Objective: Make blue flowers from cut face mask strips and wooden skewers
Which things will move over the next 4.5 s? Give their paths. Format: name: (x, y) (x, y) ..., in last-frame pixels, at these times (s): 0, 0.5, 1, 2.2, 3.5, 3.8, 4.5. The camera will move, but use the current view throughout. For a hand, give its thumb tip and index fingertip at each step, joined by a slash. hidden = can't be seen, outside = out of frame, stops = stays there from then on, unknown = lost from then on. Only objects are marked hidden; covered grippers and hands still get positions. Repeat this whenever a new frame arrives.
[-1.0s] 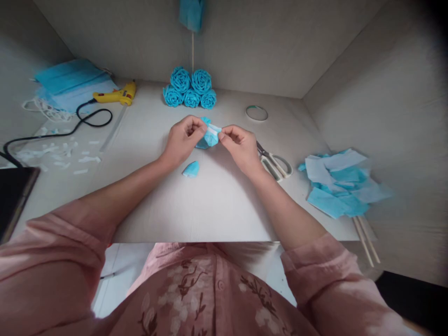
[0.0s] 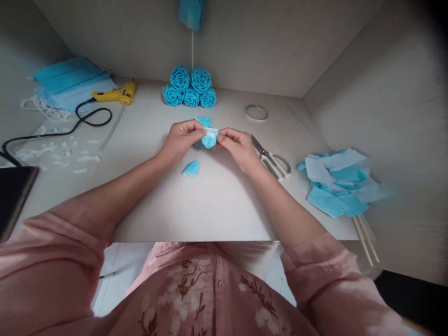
blue mask petal with white taped edge: (209, 138) (212, 138) (212, 139) (211, 139) (226, 129) (228, 125) (231, 125)
left hand: (206, 133)/(204, 137) (206, 131)/(205, 136) (209, 135)/(211, 140) (204, 133)/(206, 138) (89, 136)/(98, 134) (170, 127)/(175, 127) unknown
right hand: (216, 137)/(216, 142) (215, 137)/(218, 142) (215, 138)/(215, 143) (216, 139)/(215, 143) (230, 129)/(227, 125) (231, 125)/(230, 122) (234, 126)/(233, 126)

